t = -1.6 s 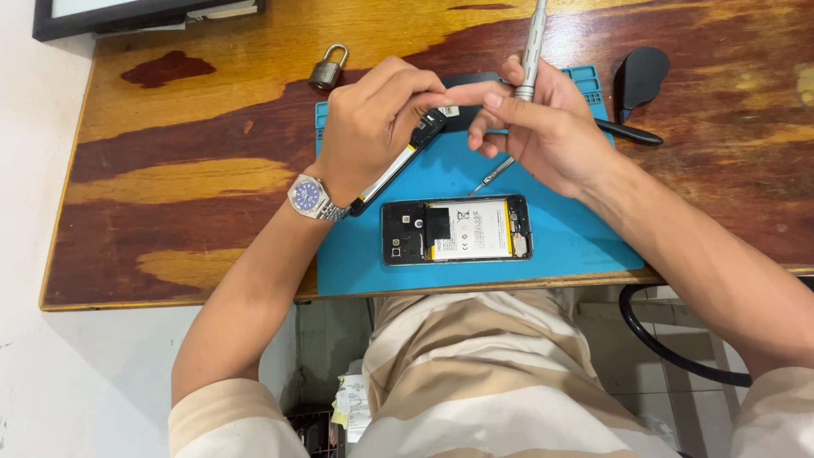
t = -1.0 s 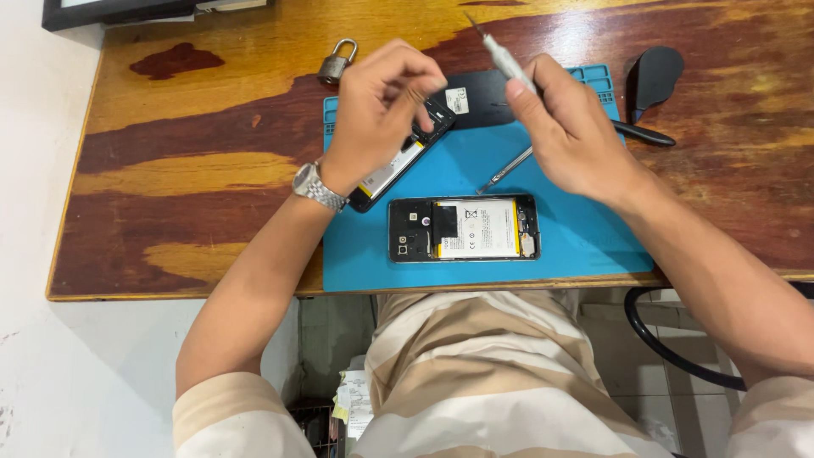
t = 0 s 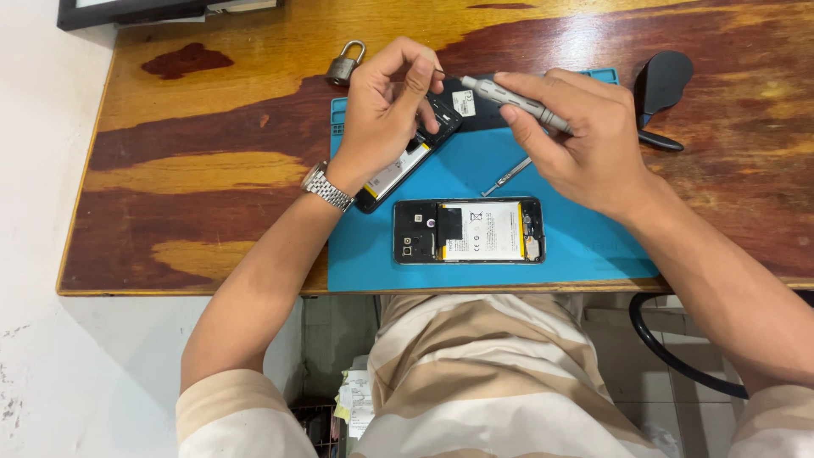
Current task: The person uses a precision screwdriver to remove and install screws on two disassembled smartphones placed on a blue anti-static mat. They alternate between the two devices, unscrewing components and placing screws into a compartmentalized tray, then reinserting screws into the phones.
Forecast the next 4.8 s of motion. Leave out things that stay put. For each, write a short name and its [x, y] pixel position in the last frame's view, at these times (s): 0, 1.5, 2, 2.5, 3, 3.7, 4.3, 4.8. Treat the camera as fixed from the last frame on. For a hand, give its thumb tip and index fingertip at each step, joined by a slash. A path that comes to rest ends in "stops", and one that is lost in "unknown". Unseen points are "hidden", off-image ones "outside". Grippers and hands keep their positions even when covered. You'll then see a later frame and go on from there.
gray precision screwdriver: [511, 102] [479, 175] [477, 184] [454, 176] [447, 179] stops
left hand: [428, 62]/[438, 77] [445, 169]/[433, 206] [445, 161]/[435, 203] [444, 162]/[422, 199] [447, 150]/[432, 202] [446, 144]/[437, 197] stops
right hand: [507, 111]/[503, 78] [463, 199]/[476, 169] [463, 203]/[474, 176] [450, 199]/[443, 145] [449, 197]/[441, 158] [456, 201]/[438, 157] [452, 198]/[434, 154] [455, 196]/[437, 150]

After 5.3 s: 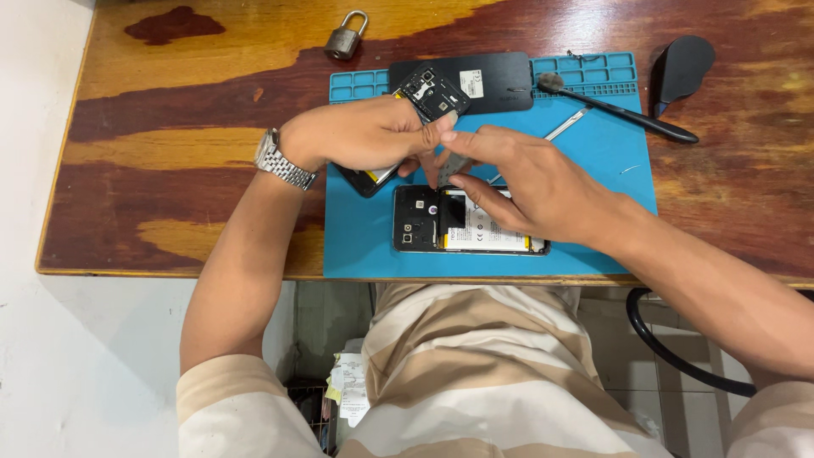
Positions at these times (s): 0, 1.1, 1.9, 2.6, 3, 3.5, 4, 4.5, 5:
gray precision screwdriver: [454, 165] [450, 160] [444, 174] [452, 170] [453, 167] [480, 173] [528, 113] [526, 112] [522, 138]
left hand: [451, 131]/[434, 186] [440, 69]/[414, 95] [436, 81]/[409, 92] [426, 96]/[391, 74] [425, 161]/[396, 75] [434, 146]/[397, 89] [432, 155]/[408, 88] [435, 153]/[407, 91] [429, 87]/[417, 99]
right hand: [461, 186]/[446, 135] [457, 182]/[444, 129] [460, 196]/[436, 149] [451, 197]/[447, 144] [460, 187]/[449, 138] [453, 191]/[462, 163] [496, 121]/[535, 106] [493, 120]/[529, 105] [489, 141]/[505, 128]

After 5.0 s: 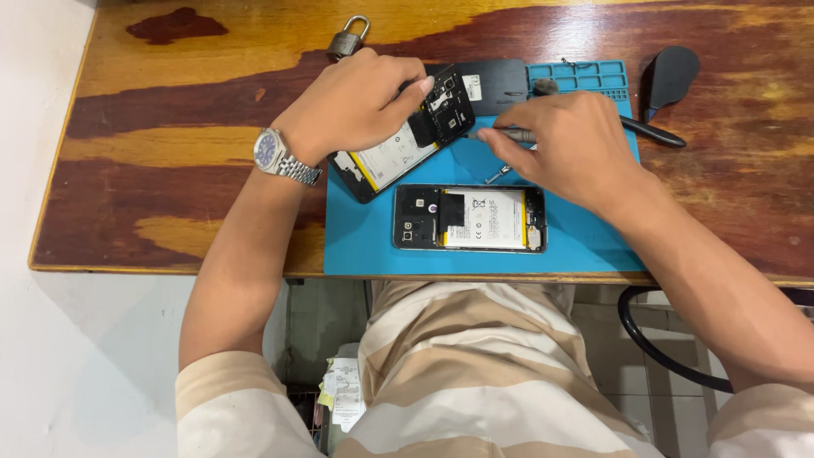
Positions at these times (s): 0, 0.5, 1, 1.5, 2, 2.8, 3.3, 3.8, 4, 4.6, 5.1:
gray precision screwdriver: [516, 134] [510, 135] [509, 135] [510, 132] [523, 122] [528, 113] [533, 124] [528, 131] [528, 131] [530, 124] [507, 132]
left hand: [425, 84]/[413, 97] [423, 93]/[399, 86] [424, 92]/[394, 88] [422, 92]/[391, 91] [417, 97]/[390, 95] [434, 170]/[394, 87] [437, 174]/[400, 101] [440, 150]/[402, 102] stops
right hand: [484, 137]/[500, 125] [484, 147]/[497, 105] [487, 153]/[496, 100] [489, 155]/[500, 112] [500, 129]/[513, 114] [510, 117]/[521, 108] [512, 127]/[529, 115] [512, 147]/[533, 107] [514, 156]/[531, 101] [524, 143]/[528, 110] [490, 143]/[498, 121]

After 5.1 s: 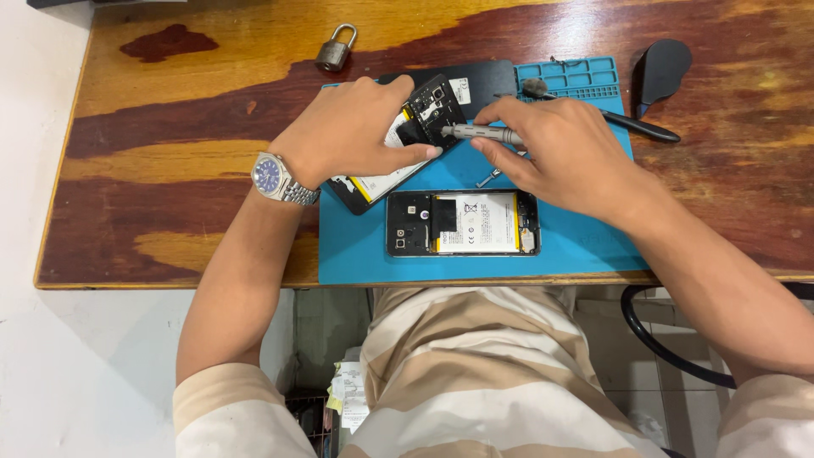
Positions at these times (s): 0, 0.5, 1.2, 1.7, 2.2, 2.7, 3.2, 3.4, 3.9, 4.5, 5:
gray precision screwdriver: [495, 134] [465, 145] [481, 151] [488, 145] [500, 132] [519, 103] [517, 106] [517, 106] [513, 115] [513, 115] [509, 101]
right hand: [479, 146]/[486, 123] [466, 160]/[489, 153] [477, 166]/[476, 120] [485, 158]/[483, 110] [506, 146]/[496, 108] [498, 112]/[510, 93] [497, 112]/[511, 98] [498, 112]/[511, 100] [498, 138]/[514, 92] [501, 136]/[521, 74] [500, 116]/[511, 87]

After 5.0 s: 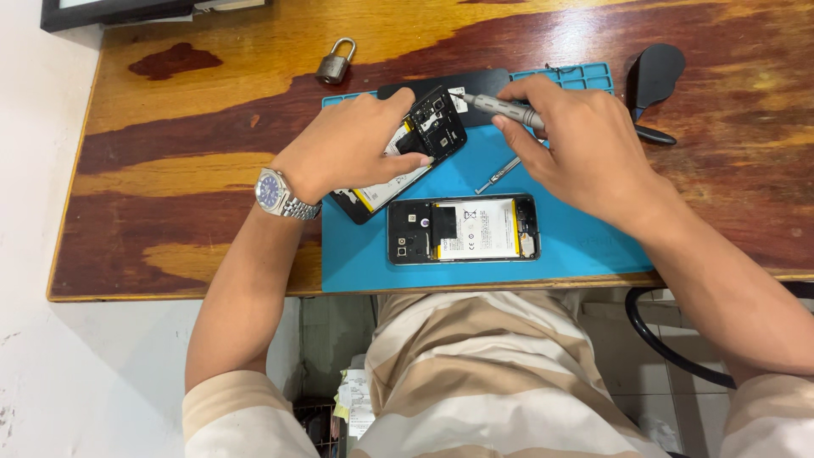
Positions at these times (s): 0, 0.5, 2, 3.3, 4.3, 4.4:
gray precision screwdriver: [506, 109] [506, 112] [485, 131] [471, 144] [476, 138] [486, 122]
right hand: [498, 124]/[508, 96] [495, 121]/[508, 103] [472, 139]/[476, 117] [465, 166]/[473, 125] [485, 156]/[472, 113] [493, 141]/[481, 102]

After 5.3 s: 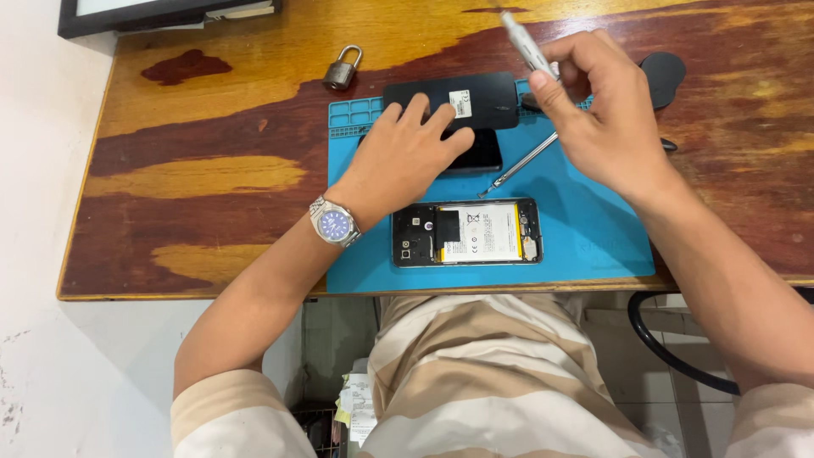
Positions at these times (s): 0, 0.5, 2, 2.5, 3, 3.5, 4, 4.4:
gray precision screwdriver: [532, 53] [514, 68] [543, 65] [548, 159] [536, 148] [552, 99] [556, 111] [559, 104]
opened black smartphone with exposed battery: [435, 153] [441, 143] [423, 139] [421, 124] [414, 126] stops
thin silver metal pry tool: [525, 160] [525, 160] [525, 160] [523, 164] [526, 165] [539, 120] [558, 117] [568, 117]
left hand: [430, 149]/[456, 135] [427, 147]/[458, 118] [421, 150]/[447, 126] [429, 140]/[421, 112] stops
right hand: [531, 75]/[540, 72] [514, 95]/[525, 76] [535, 84]/[551, 78] [572, 151]/[530, 145] [559, 158]/[543, 147] [562, 119]/[569, 112] [605, 128]/[571, 93] [569, 123]/[582, 105]

